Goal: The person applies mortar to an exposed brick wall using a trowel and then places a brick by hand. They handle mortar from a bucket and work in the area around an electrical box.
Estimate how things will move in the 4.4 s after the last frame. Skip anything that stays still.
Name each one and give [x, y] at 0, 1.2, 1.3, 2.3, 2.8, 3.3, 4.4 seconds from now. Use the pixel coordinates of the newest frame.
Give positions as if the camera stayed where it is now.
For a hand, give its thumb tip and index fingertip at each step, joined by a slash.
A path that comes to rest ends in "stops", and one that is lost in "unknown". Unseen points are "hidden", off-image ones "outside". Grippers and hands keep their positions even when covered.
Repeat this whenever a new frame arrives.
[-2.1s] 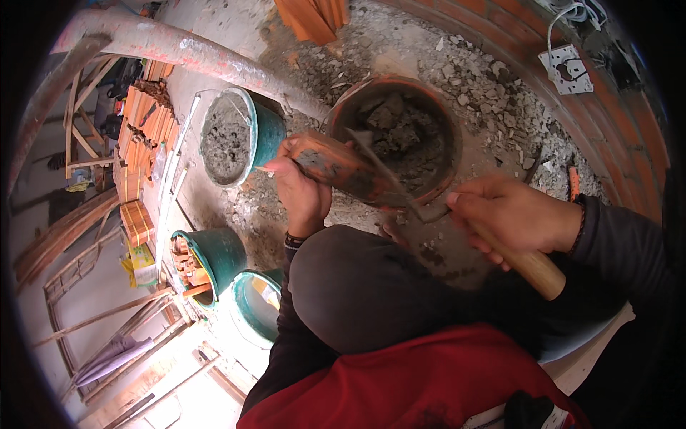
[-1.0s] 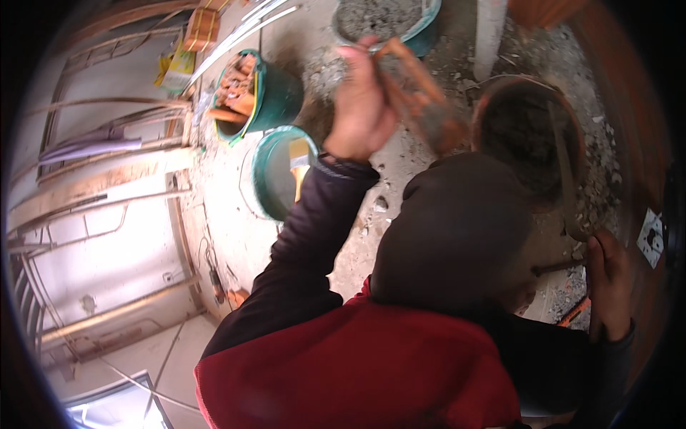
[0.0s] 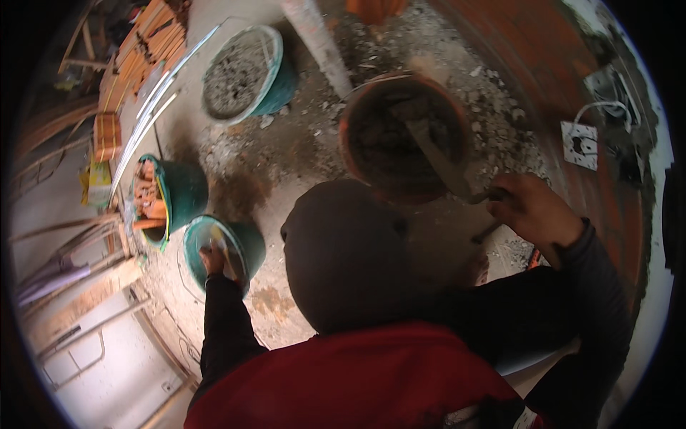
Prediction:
trowel with wooden handle: [463, 191] [552, 170] [571, 150] [584, 93] [576, 111] [530, 122] [534, 31]
left hand: [210, 243]/[206, 244] [219, 177]/[211, 173] [239, 170]/[232, 166] [315, 156]/[315, 162] [287, 138]/[290, 145] [256, 103]/[269, 113] [412, 32]/[420, 43]
right hand: [493, 203]/[493, 197] [567, 183]/[564, 188] [576, 170]/[573, 177] [582, 90]/[576, 97] [576, 130]/[574, 129] [547, 163]/[545, 147] [519, 20]/[519, 30]

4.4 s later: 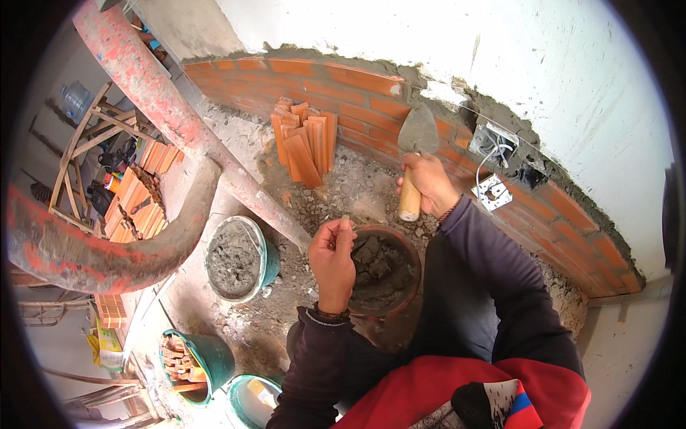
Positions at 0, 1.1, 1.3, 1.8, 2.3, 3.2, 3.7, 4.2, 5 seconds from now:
trowel with wooden handle: [415, 156] [393, 145] [400, 145] [411, 148] [417, 150] [438, 144] [466, 148] [468, 168] [446, 175]
left hand: [344, 223]/[351, 224] [344, 225]/[351, 226] [344, 225]/[351, 227] [344, 223]/[351, 227] [347, 224]/[353, 225] [352, 220]/[359, 223] [358, 217]/[367, 217] [349, 218]/[359, 218] [302, 219]/[316, 218]
right hand: [403, 156]/[406, 162] [383, 137]/[384, 143] [391, 140]/[392, 143] [411, 146]/[409, 151] [422, 146]/[419, 152] [449, 145]/[443, 154] [466, 153]/[474, 165] [475, 176]/[480, 173] [448, 182]/[443, 181]

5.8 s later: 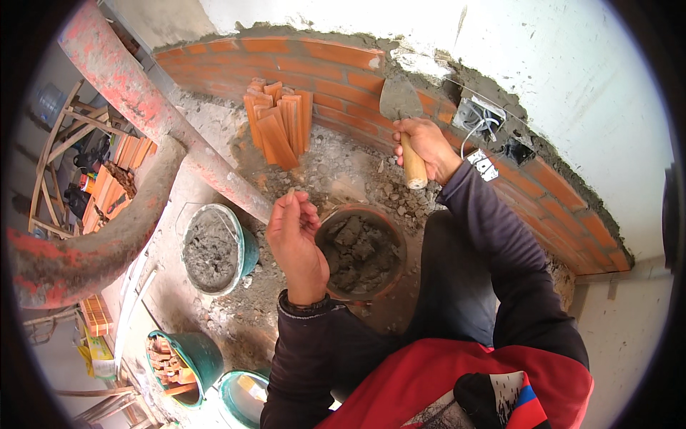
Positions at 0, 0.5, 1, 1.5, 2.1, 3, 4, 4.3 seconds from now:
trowel with wooden handle: [403, 125] [432, 138] [421, 209] [464, 174] [444, 151] [455, 149] [448, 152] [433, 147]
left hand: [287, 197]/[301, 196] [281, 200]/[295, 197] [276, 203]/[293, 197] [275, 204]/[292, 197] [273, 205]/[289, 200] [272, 210]/[288, 204] unknown
right hand: [397, 123]/[398, 128] [441, 141]/[432, 146] [459, 226]/[448, 213] [466, 185]/[458, 183] [430, 157]/[431, 154] [440, 155]/[440, 150] [452, 151]/[444, 153] [433, 142]/[429, 150]

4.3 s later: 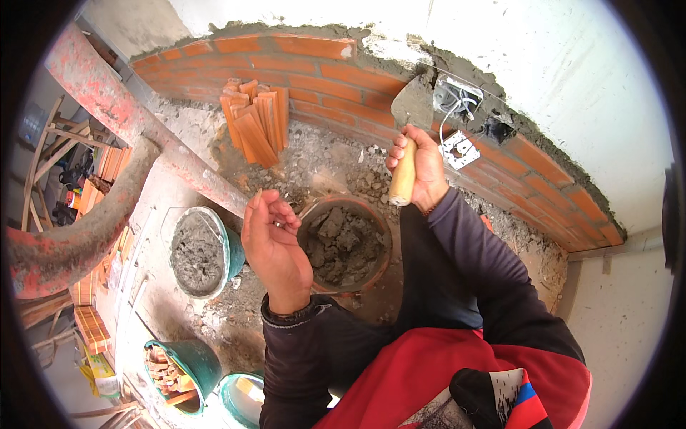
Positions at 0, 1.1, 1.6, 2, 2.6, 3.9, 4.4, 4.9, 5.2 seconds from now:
trowel with wooden handle: [408, 131] [419, 220] [444, 160] [399, 130] [413, 143] [377, 204] [384, 194] stops
left hand: [253, 202]/[270, 196] [211, 226]/[237, 204] [230, 217]/[258, 197] [245, 211]/[268, 190] [259, 195]/[279, 179] [325, 292]/[317, 273] [281, 150]/[262, 148] [254, 129]/[225, 145] [253, 132]/[228, 146]
right hand: [408, 126]/[404, 134] [441, 216]/[432, 213] [451, 180]/[446, 184] [395, 119]/[393, 131] [404, 135]/[404, 147] [381, 207]/[382, 206] [445, 226]/[430, 209] [480, 276]/[455, 257] [466, 276]/[446, 260]

